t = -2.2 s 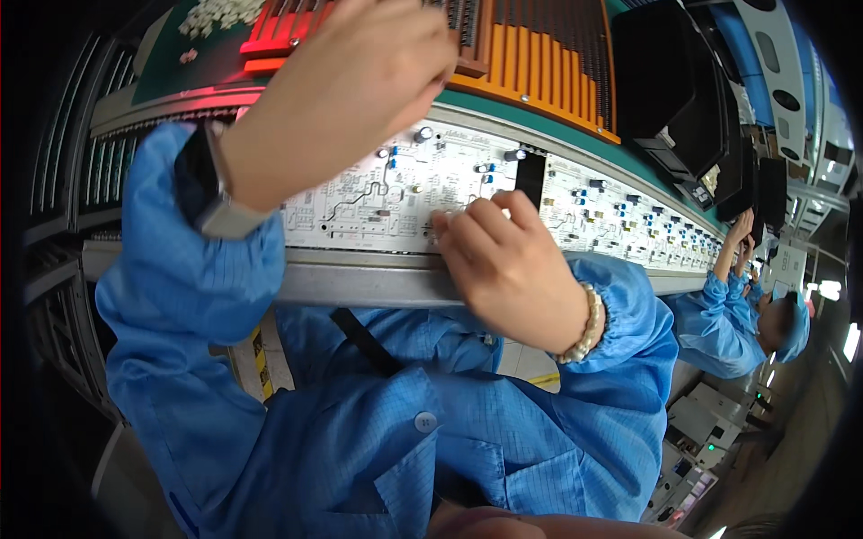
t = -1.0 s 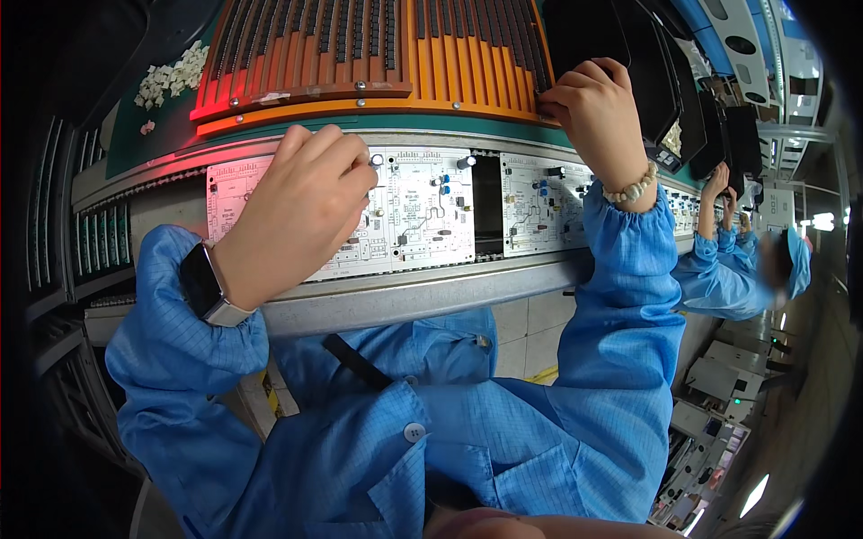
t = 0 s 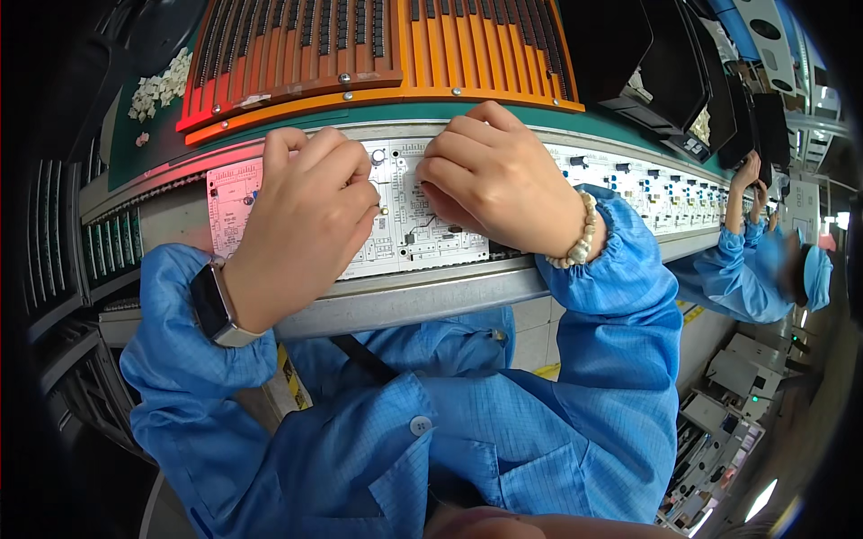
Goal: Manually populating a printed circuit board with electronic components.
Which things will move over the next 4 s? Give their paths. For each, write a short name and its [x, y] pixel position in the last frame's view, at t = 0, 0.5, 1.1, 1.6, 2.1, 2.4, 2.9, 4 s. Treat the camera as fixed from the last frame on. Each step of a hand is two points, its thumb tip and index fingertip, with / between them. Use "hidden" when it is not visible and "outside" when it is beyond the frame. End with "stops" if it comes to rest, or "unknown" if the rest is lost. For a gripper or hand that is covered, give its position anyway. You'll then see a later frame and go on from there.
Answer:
left hand: [364, 214]/[362, 205] [374, 215]/[366, 212] [305, 87]/[315, 68] [290, 77]/[321, 46] [313, 74]/[314, 77] [319, 62]/[315, 72] [319, 61]/[314, 68] [295, 217]/[286, 208]
right hand: [437, 189]/[431, 172] [431, 185]/[425, 169] [426, 185]/[423, 170] [421, 199]/[410, 184] [352, 250]/[342, 239] [353, 248]/[346, 237] [363, 245]/[356, 237] [561, 74]/[555, 68]

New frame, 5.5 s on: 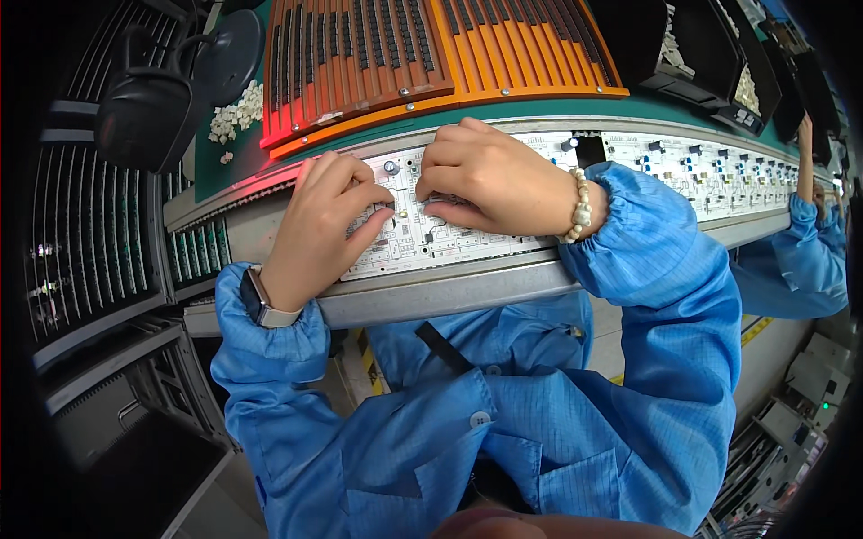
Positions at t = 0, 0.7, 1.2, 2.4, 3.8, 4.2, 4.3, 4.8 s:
left hand: [382, 218]/[380, 201] [385, 217]/[384, 204] [388, 216]/[386, 204] [267, 174]/[267, 166] [245, 136]/[237, 126] stops
right hand: [433, 212]/[429, 194] [433, 213]/[432, 192] [433, 210]/[434, 191] [442, 206]/[440, 189] [395, 242]/[392, 235] [412, 228]/[378, 219] [408, 226]/[377, 222] [412, 236]/[387, 230]

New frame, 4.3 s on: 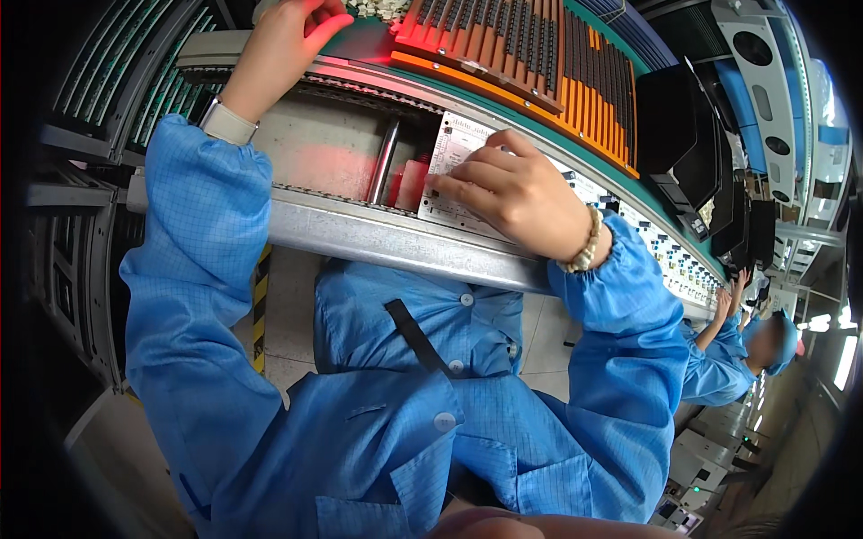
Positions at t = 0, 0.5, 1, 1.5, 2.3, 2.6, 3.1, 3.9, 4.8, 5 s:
small white connector: hidden hidden hidden hidden hidden hidden hidden hidden [477, 83] [542, 138]
left hand: [337, 21]/[330, 9] [331, 22]/[327, 12] [315, 22]/[314, 11] [323, 59]/[327, 51] [545, 206]/[551, 197] [539, 206]/[544, 197] [551, 212]/[554, 198] [271, 26]/[270, 19] [472, 80]/[481, 67] [536, 135]/[543, 124]
right hand: [463, 197]/[440, 178] [461, 207]/[442, 191] [668, 100]/[670, 75] [644, 141]/[647, 129] [676, 133]/[675, 132] [689, 138]/[689, 135] [683, 134]/[686, 124] [592, 234]/[593, 222] [560, 244]/[571, 241] [562, 245]/[572, 242]

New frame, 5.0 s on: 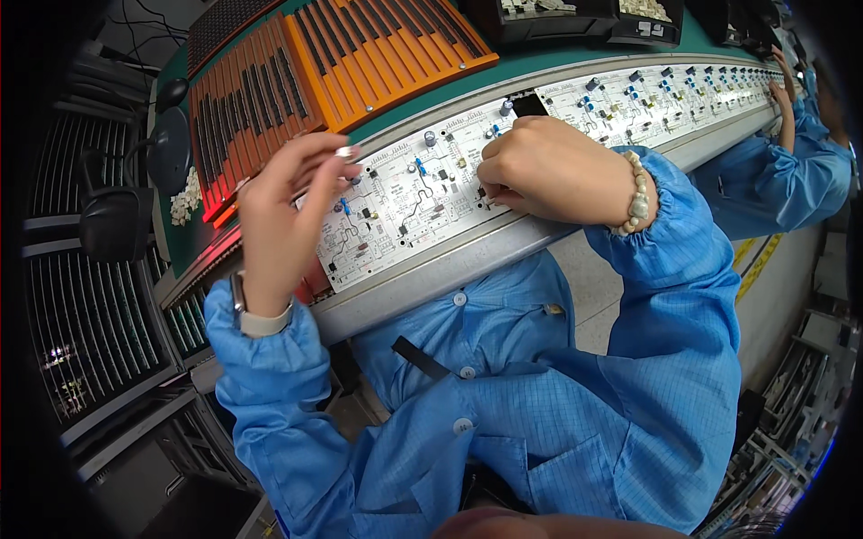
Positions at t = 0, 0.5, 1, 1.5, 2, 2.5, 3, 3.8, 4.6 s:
small white connector: [344, 152] [380, 178] [390, 201] [388, 199] hidden hidden hidden hidden hidden
left hand: [331, 161]/[335, 139] [372, 188]/[369, 175] [382, 210]/[379, 201] [383, 206]/[379, 197] [272, 177]/[268, 170] [175, 212]/[168, 210] [185, 211]/[182, 210] [173, 210]/[171, 207] [236, 229]/[234, 210]
right hand: [498, 194]/[507, 182] [502, 167]/[501, 150] [508, 6]/outside outside outside [442, 237]/[444, 214] [446, 226]/[445, 215] outside outside

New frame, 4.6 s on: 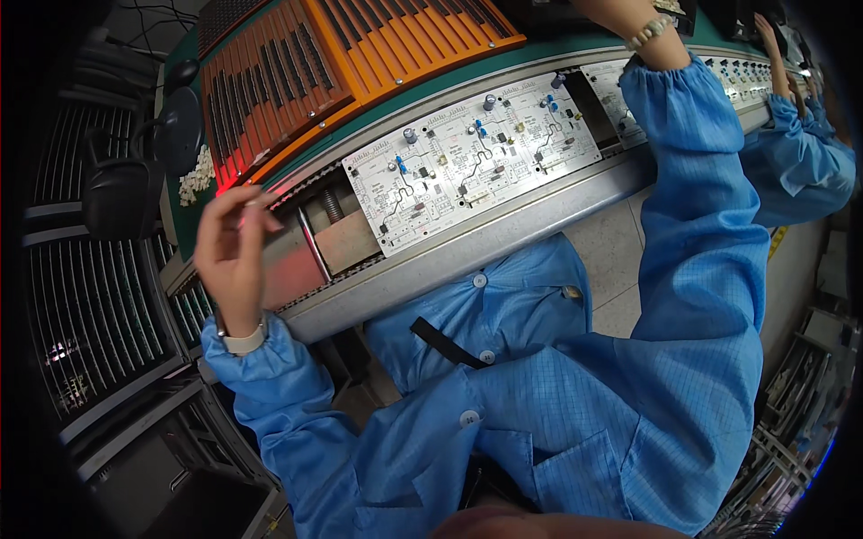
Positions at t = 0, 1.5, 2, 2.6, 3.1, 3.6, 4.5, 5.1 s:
left hand: [254, 195]/[254, 175] [378, 199]/[376, 183] [364, 195]/[360, 168] [314, 212]/[307, 201] [294, 371]/[300, 365] [321, 350]/[316, 348] [333, 337]/[331, 339] [373, 328]/[369, 328]
right hand: outside [481, 120]/[483, 92] [425, 228]/[419, 210] [442, 211]/[414, 205] [371, 355]/[350, 354] [334, 326]/[310, 333] [339, 349]/[324, 348] [327, 352]/[314, 350]

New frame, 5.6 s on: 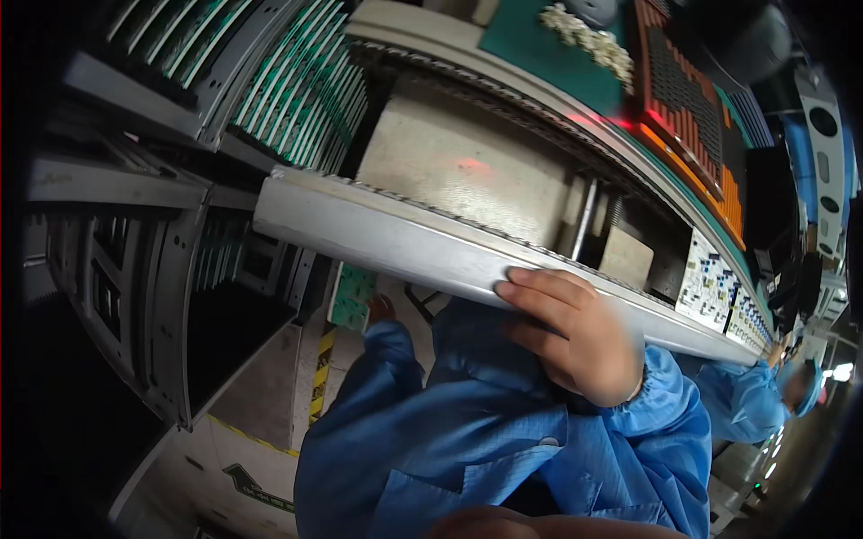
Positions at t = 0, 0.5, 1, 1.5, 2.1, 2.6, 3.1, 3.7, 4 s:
white circuit board with green underside: [351, 296] [319, 394] [272, 354] [419, 176] [515, 24] [531, 14] [498, 20] [566, 27] [585, 33]
left hand: [379, 295]/[376, 297] [315, 364]/[351, 376] [191, 271]/[221, 272] [226, 150]/[273, 80] [278, 51]/[325, 17] [307, 30]/[346, 3] [285, 55]/[319, 32] [369, 31]/[405, 12] unknown
right hand: [531, 339]/[522, 321] [509, 334]/[499, 326] [566, 401]/[512, 414] [634, 219]/[584, 185] [637, 87]/[614, 48] [652, 81]/[630, 36] [634, 79]/[608, 42] [679, 90]/[657, 59] [704, 94]/[682, 81]

